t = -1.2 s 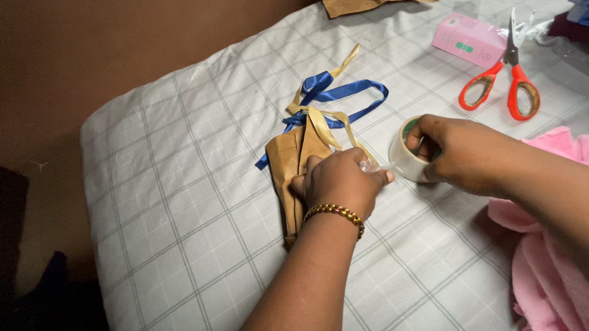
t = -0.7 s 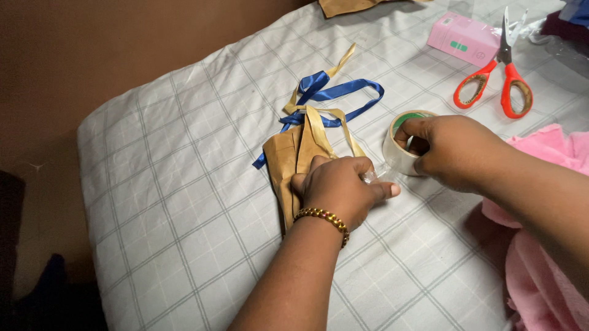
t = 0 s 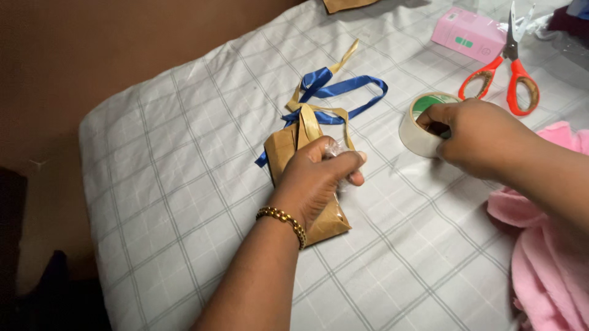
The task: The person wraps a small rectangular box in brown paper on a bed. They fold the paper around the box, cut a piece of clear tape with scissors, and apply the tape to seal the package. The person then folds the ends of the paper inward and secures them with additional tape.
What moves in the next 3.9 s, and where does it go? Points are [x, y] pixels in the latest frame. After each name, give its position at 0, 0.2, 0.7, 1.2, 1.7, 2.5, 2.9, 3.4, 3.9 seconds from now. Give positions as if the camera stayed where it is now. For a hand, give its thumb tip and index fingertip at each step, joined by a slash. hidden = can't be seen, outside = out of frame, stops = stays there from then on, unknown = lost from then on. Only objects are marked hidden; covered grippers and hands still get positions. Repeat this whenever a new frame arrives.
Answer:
roll of clear tape: [429, 124] [423, 128] [436, 125] [436, 125] [436, 125] [409, 142] [406, 141] [404, 136] [420, 144]
crumpled piece of clear tape: [336, 154] [341, 162] [345, 160] [370, 55] [384, 54] [354, 93] stops
left hand: [363, 156]/[354, 164] [343, 117]/[346, 158] [349, 155]/[338, 136] [392, 169]/[357, 150] [402, 186]/[374, 160] [409, 178]/[369, 139] [379, 172]/[375, 168] [376, 152]/[372, 153] [376, 155]/[373, 154]
right hand: [446, 148]/[425, 122] [438, 133]/[421, 112] [343, 162]/[325, 148] [379, 55]/[386, 41] [389, 23]/[392, 42] [404, 162]/[402, 151] [403, 166]/[395, 152] [390, 162]/[407, 138] [426, 164]/[417, 152]

